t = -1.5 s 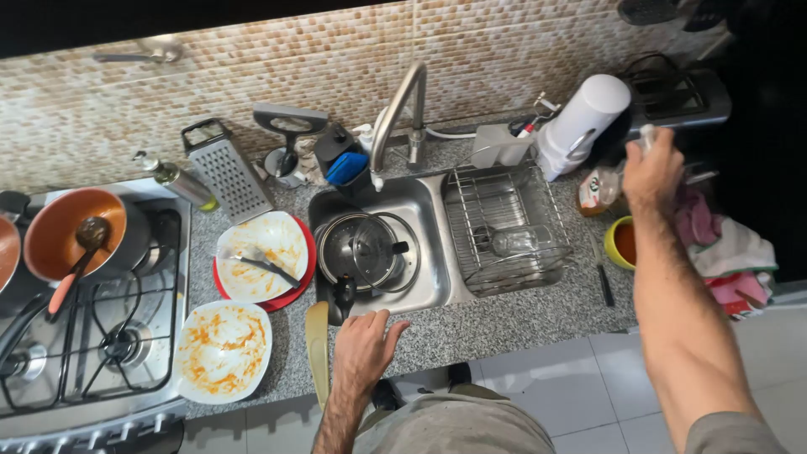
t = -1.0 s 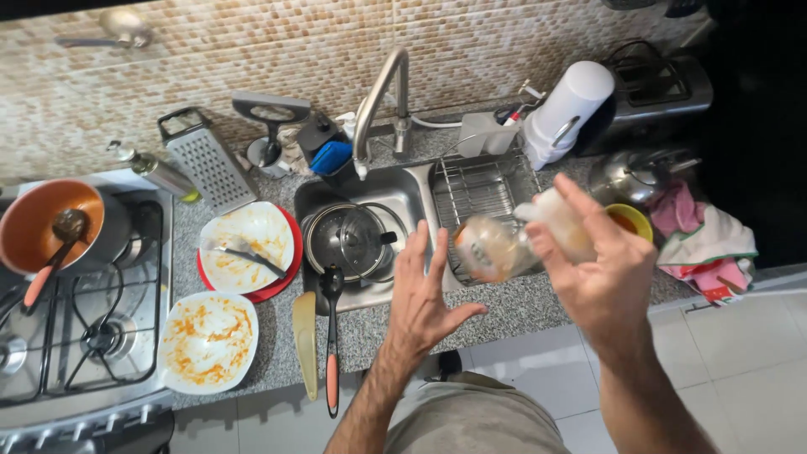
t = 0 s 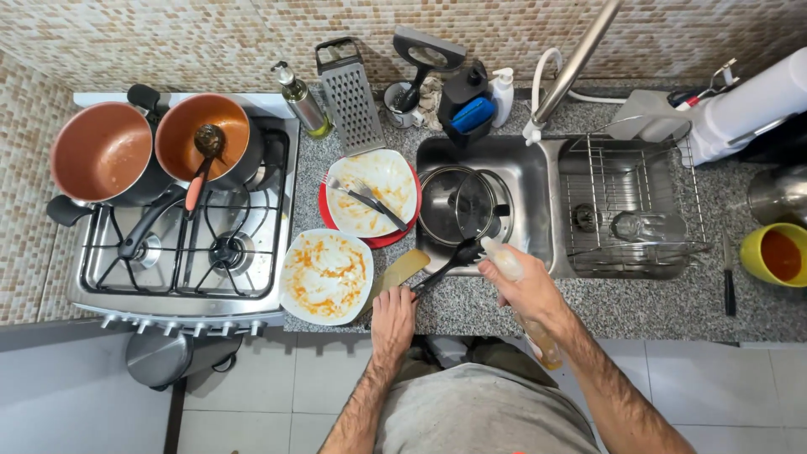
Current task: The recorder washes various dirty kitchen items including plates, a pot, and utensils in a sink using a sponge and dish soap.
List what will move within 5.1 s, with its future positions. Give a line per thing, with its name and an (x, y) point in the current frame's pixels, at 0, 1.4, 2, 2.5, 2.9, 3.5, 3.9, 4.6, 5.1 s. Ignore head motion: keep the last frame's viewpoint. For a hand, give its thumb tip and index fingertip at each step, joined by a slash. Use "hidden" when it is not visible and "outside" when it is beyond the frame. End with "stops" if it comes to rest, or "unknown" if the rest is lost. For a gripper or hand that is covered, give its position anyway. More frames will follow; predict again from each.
clear spray bottle: (530, 313) (564, 293) (569, 300) (492, 264) (457, 247) (452, 237) (462, 236) (456, 277) (536, 285)
black pasta spoon with orange grip: (435, 277) (423, 231) (428, 238) (418, 302) (405, 299) (402, 299) stops
white plate with orange sauce stains: (327, 276) (327, 276) (327, 276) (327, 276) (327, 276) (327, 276) (327, 276) (321, 277) (376, 229)
left hand: (420, 300)/(407, 290) (385, 262)/(403, 242) (394, 266)/(402, 244) (390, 320)/(407, 302) (393, 311)/(396, 293) (402, 315)/(393, 297) (369, 317)/(361, 302) (287, 304)/(290, 311) (331, 254)/(332, 255)
right hand: (472, 262)/(480, 270) (510, 227)/(513, 256) (510, 241)/(519, 271) (422, 219)/(440, 242) (386, 196)/(406, 220) (378, 189)/(398, 211) (404, 211)/(426, 222) (380, 254)/(399, 262) (470, 239)/(481, 254)

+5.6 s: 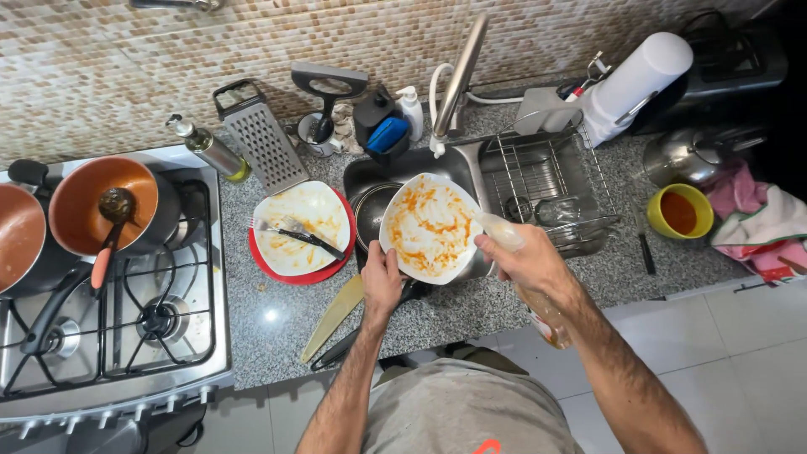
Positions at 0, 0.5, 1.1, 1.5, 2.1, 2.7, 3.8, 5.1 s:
clear spray bottle: (535, 296) (540, 311) (554, 286) (547, 291) (543, 307) (542, 290) (267, 301) (267, 316)
white plate with orange sauce stains: (431, 228) (441, 222) (425, 216) (435, 226) (433, 233) (334, 268) (241, 312) (226, 320)
left hand: (393, 250)/(391, 254) (399, 246)/(398, 246) (386, 244)/(387, 242) (390, 254)/(392, 248) (387, 260)/(389, 254) (300, 310)/(289, 304) (213, 358)/(227, 360) (386, 321)/(375, 315)
right hand: (472, 238)/(482, 260) (462, 268)/(478, 281) (499, 254)/(522, 271) (479, 236)/(490, 250) (471, 278)/(485, 278) (486, 250)/(499, 238) (260, 304)/(283, 281) (397, 144)/(389, 130)

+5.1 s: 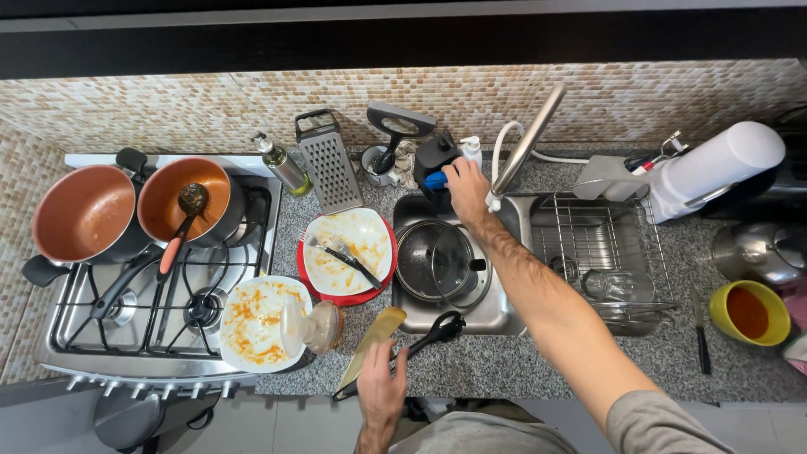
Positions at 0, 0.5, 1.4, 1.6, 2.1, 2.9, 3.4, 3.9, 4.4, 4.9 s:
blue sponge: (436, 180) (452, 189) (452, 180) (453, 174) (443, 174) (453, 195) (462, 196) (476, 214) (487, 221) (492, 212)
left hand: (406, 351)/(397, 342) (420, 181)/(423, 154) (426, 169)/(427, 166) (424, 172)/(428, 165) (422, 160)/(445, 150) (407, 158)/(424, 133) (389, 311)/(393, 294) (406, 339)/(399, 327) (405, 345)/(403, 330) (399, 348)/(397, 334)
right hand: (448, 182)/(444, 168) (464, 186)/(476, 182) (469, 178)/(477, 179) (467, 174)/(478, 175) (454, 174)/(467, 172) (470, 199)/(479, 184) (481, 196)/(488, 158) (491, 211)/(484, 196) (498, 211)/(496, 190) (496, 193)/(495, 189)

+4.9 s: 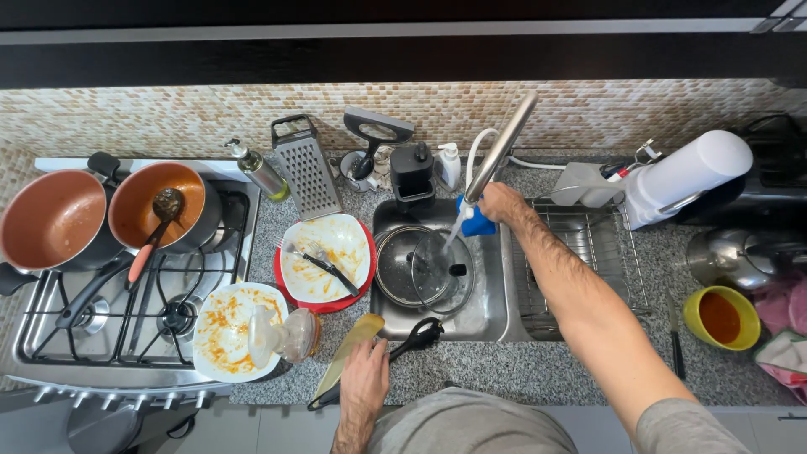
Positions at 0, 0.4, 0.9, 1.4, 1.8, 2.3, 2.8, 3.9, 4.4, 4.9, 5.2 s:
black pasta spoon with orange grip: (391, 356) (391, 356) (391, 356) (390, 349) (411, 292) (410, 254) (414, 256) (435, 257) (436, 257) (433, 252) (432, 251)
blue sponge: (477, 219) (474, 218) (473, 219) (471, 225) (519, 256) (543, 354) (560, 346) stops
left hand: (385, 357)/(384, 342) (387, 356)/(386, 341) (389, 360)/(388, 346) (386, 359)/(389, 347) (413, 298)/(415, 286) (408, 254)/(417, 235) (413, 260)/(415, 239) (428, 267)/(441, 264) (430, 269)/(440, 267) (429, 257)/(435, 256) (429, 256)/(435, 255)
right hand: (481, 200)/(480, 196) (479, 200)/(479, 197) (482, 204)/(475, 195) (487, 214)/(482, 198) (530, 254)/(533, 243) (547, 353)/(552, 347) (478, 239)/(483, 230) (458, 230)/(466, 213) (467, 218)/(469, 222) (447, 219)/(457, 229) (467, 226)/(467, 219)

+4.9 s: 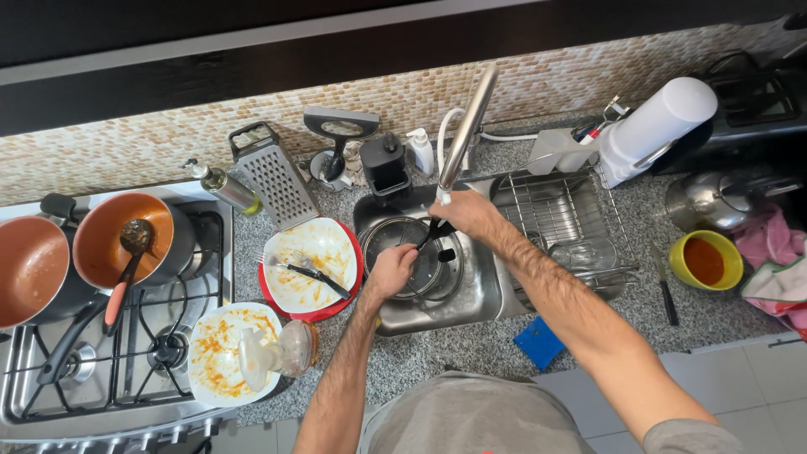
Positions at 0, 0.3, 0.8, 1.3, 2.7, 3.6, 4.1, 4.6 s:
black pasta spoon with orange grip: (416, 250) (415, 248) (419, 245) (417, 243) (418, 272) (428, 278) (421, 276) (384, 304)
blue sponge: (538, 343) (538, 343) (538, 343) (538, 343) (530, 318) (519, 262) (487, 255) (434, 225)
left hand: (414, 252)/(421, 250) (414, 251)/(421, 248) (417, 248)/(424, 246) (416, 247)/(423, 244) (417, 279)/(420, 253) (432, 286)/(432, 268) (424, 286)/(423, 269) (391, 310)/(388, 294)
right hand: (427, 211)/(439, 219) (449, 214)/(447, 207) (440, 214)/(440, 211) (445, 216)/(444, 205) (506, 323)/(535, 293) (521, 234)/(499, 238) (506, 220)/(481, 238) (424, 212)/(427, 210)

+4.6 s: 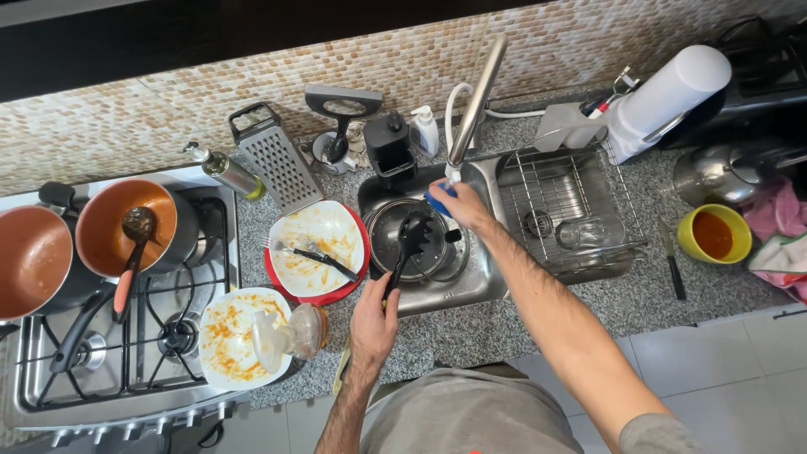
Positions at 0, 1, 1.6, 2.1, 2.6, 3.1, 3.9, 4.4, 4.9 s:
black pasta spoon with orange grip: (390, 285) (424, 265) (425, 270) (434, 270) (445, 272) (429, 265) (406, 261) (404, 251) (404, 250)
blue sponge: (440, 198) (470, 230) (475, 231) (483, 217) (498, 222) (506, 224) (465, 257) (466, 244) (501, 212)
left hand: (397, 291)/(393, 276) (430, 272)/(426, 254) (430, 277)/(427, 259) (437, 282)/(432, 258) (446, 281)/(443, 256) (436, 272)/(428, 253) (409, 258)/(417, 249) (405, 253)/(419, 237) (404, 255)/(419, 244)
right hand: (427, 193)/(430, 191) (488, 193)/(466, 214) (477, 209)/(474, 216) (454, 219)/(466, 214) (470, 211)/(477, 216) (536, 206)/(515, 216) (456, 282)/(466, 266) (452, 261)/(462, 250) (510, 183)/(496, 218)

